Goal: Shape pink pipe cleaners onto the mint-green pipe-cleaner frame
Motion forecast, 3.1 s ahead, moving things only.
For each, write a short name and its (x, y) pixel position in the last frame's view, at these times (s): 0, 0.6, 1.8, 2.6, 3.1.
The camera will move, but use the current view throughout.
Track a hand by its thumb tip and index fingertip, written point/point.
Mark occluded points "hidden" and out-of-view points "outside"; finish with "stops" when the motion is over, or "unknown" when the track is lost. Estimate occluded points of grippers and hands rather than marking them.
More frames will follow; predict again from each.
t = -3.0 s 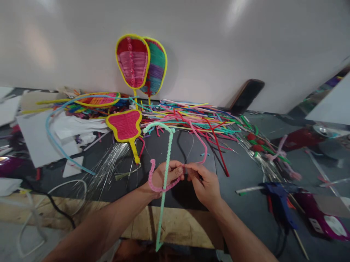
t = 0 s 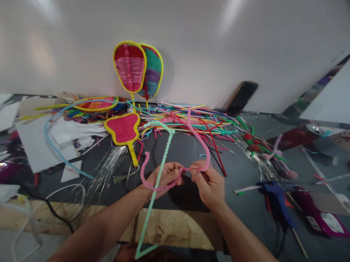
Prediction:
left hand: (182, 171)/(182, 173) (183, 169)/(180, 174) (180, 164)/(178, 169) (179, 164)/(177, 168) (185, 173)/(181, 177)
right hand: (193, 170)/(190, 169) (214, 167)/(210, 173) (203, 168)/(206, 177) (208, 174)/(210, 186) (208, 171)/(202, 173)

